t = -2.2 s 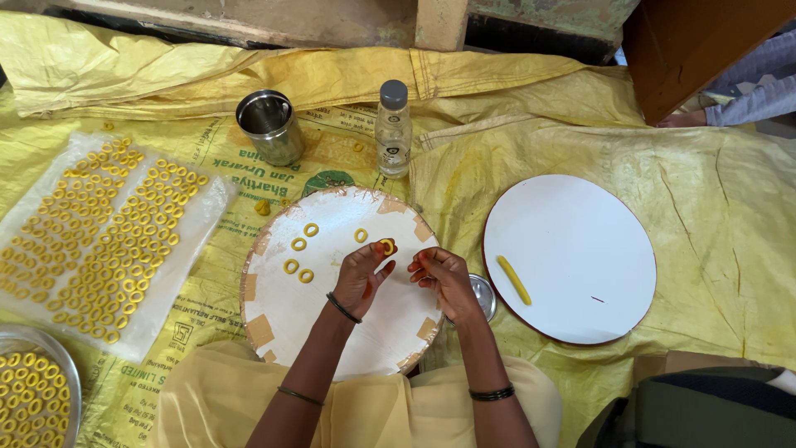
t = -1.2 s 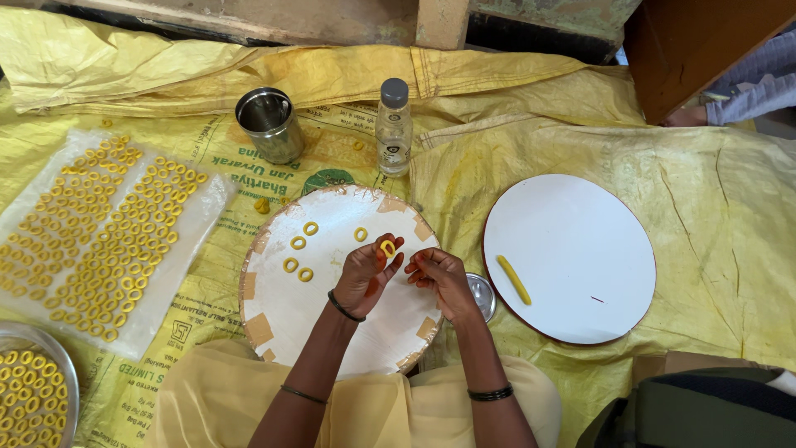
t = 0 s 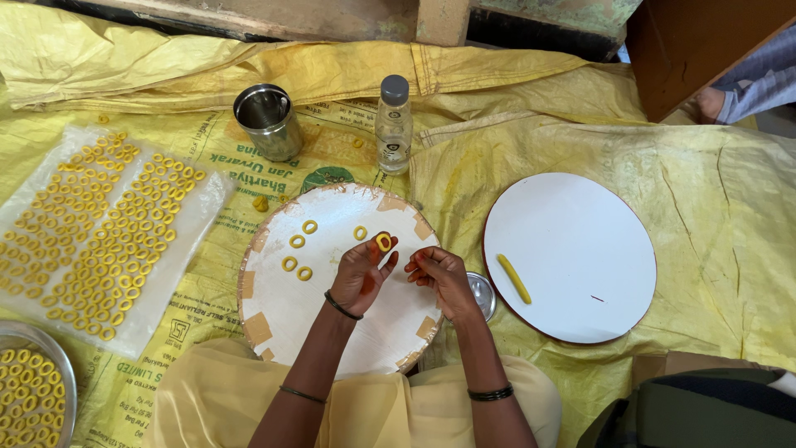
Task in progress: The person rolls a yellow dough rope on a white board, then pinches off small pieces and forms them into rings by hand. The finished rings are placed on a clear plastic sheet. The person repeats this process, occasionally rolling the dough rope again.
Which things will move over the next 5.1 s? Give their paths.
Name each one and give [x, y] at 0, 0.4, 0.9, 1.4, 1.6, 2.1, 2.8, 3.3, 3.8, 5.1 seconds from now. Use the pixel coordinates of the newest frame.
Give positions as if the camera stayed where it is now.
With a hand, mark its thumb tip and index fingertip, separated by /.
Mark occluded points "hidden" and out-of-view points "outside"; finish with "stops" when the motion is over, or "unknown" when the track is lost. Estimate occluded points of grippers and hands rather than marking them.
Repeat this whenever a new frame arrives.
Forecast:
yellow dough ring: [383, 241] [382, 238] [378, 247] [377, 243] [376, 245] [402, 257] [400, 272] [345, 283] [202, 220] [196, 195]
left hand: [379, 253]/[381, 250] [374, 250]/[377, 247] [366, 241]/[374, 248] [371, 245]/[373, 245] [363, 242]/[370, 242] [400, 265]/[399, 263] [296, 288]/[297, 284] [210, 265]/[194, 251] [206, 237]/[194, 234] [223, 237]/[197, 217]
right hand: [418, 257]/[415, 261] [418, 257]/[415, 261] [417, 258]/[413, 263] [416, 258]/[412, 263] [416, 258]/[412, 262] [418, 249]/[397, 251] [404, 270]/[399, 264] [348, 278]/[343, 273] [202, 219]/[205, 226] [192, 200]/[191, 197]

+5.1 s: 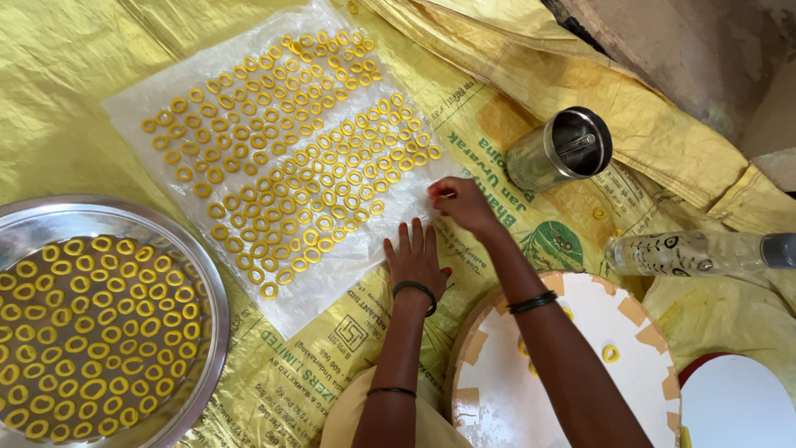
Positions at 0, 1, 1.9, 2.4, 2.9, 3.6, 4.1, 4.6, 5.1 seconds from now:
yellow dough ring: [438, 195] [393, 195] hidden hidden hidden hidden hidden hidden hidden
yellow dough ring: [566, 314] [566, 314] [566, 314] [566, 314] [555, 321] [414, 183] hidden hidden hidden
right hand: [433, 200]/[427, 191] [402, 197]/[396, 191] [426, 204]/[427, 199] [584, 311]/[586, 302] [571, 323]/[573, 313] [409, 182]/[411, 177] [426, 188]/[426, 181] [563, 332]/[561, 322] [542, 332]/[540, 326]

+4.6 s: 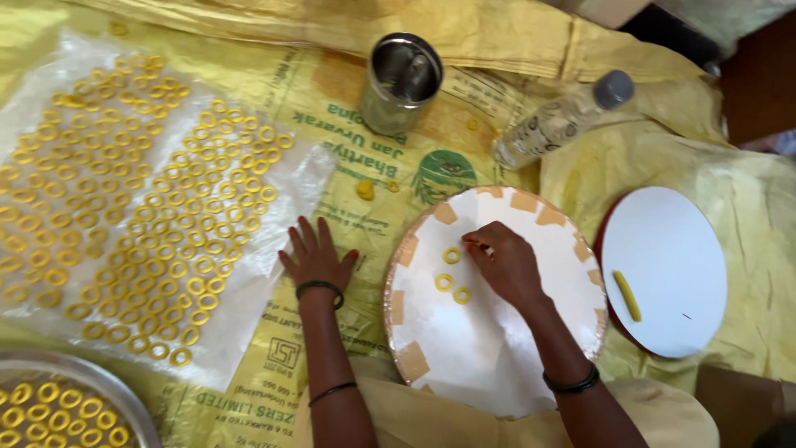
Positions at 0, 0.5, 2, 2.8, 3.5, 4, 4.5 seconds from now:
yellow dough ring: [451, 255] [448, 255] [285, 166] hidden hidden hidden hidden
yellow dough ring: [444, 281] [444, 281] [444, 281] [444, 281] [443, 284] [309, 167] [294, 158]
right hand: [469, 246]/[465, 238] [451, 256]/[448, 251] [279, 161]/[275, 155] [425, 220]/[420, 211] [446, 282]/[444, 273] [305, 164]/[307, 155] [303, 153]/[299, 141]

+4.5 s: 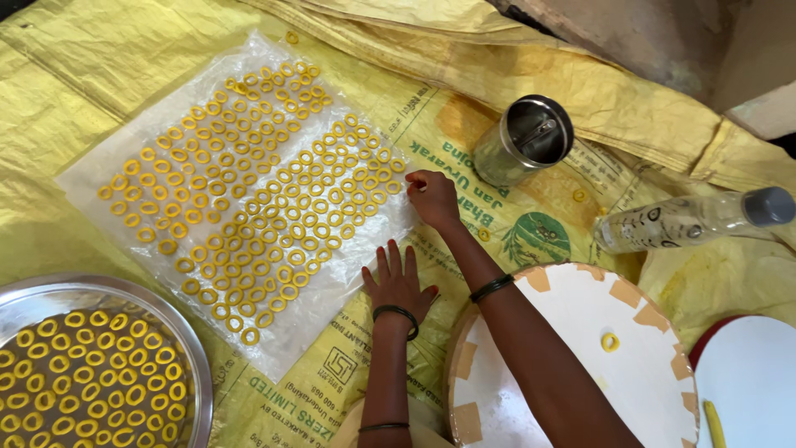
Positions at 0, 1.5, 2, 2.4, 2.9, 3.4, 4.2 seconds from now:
yellow dough ring: hidden [426, 198] [408, 181] hidden hidden hidden hidden
yellow dough ring: [609, 341] [609, 341] [609, 341] [609, 341] [609, 341] [596, 336] [497, 267]
right hand: [404, 185]/[403, 173] [429, 197]/[431, 189] [416, 172]/[411, 165] [501, 214]/[501, 202] [614, 350]/[614, 332] [597, 351]/[594, 332] [499, 268]/[498, 257]

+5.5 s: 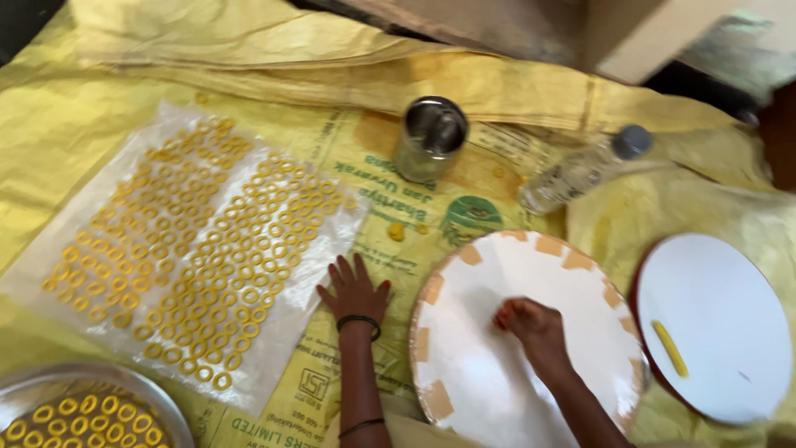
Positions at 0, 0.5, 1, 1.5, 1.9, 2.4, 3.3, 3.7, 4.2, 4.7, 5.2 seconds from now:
left hand: [387, 284]/[354, 254] [441, 312]/[424, 281] [548, 391]/[514, 314] [542, 389]/[510, 311] stops
right hand: [504, 313]/[500, 316] [681, 351]/[670, 362] [697, 335]/[684, 337] [716, 342]/[713, 343] [713, 342]/[710, 341] [699, 341]/[702, 339] [709, 345]/[714, 344] [714, 355]/[721, 346] [700, 348]/[720, 346] [699, 348]/[720, 343] [701, 354]/[721, 341]

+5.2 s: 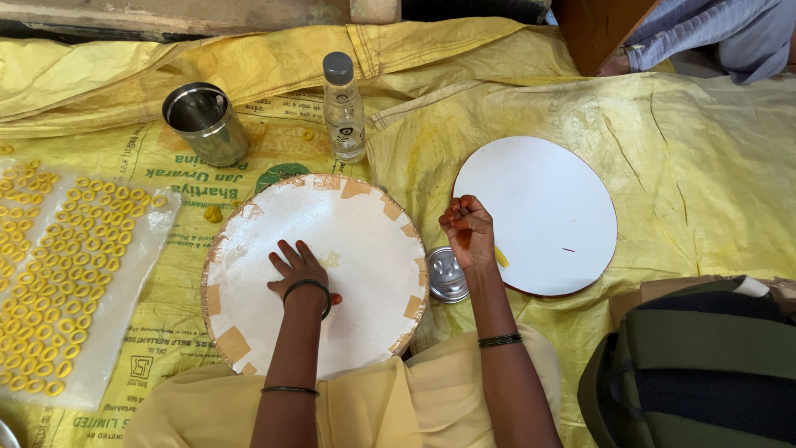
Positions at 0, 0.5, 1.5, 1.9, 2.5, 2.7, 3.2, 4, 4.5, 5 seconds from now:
yellow dough rope: [500, 255] [500, 255] [500, 255] [500, 255] [500, 255] [500, 255] [500, 255] [500, 255] [486, 246] [425, 236]
left hand: [343, 301]/[296, 242] [343, 301]/[295, 243] [343, 302]/[297, 243] [342, 304]/[296, 245] [343, 303]/[296, 242] [344, 302]/[298, 242] [411, 316]/[382, 278] [364, 364]/[318, 325] [360, 313]/[325, 277] [361, 312]/[327, 277]
right hand: [455, 224]/[465, 207] [452, 226]/[461, 208] [459, 216]/[467, 210] [455, 221]/[464, 208] [444, 209]/[448, 207] [441, 208]/[434, 210] [428, 243]/[429, 236] [409, 269]/[422, 261] [482, 247]/[494, 237] [433, 235]/[430, 222]

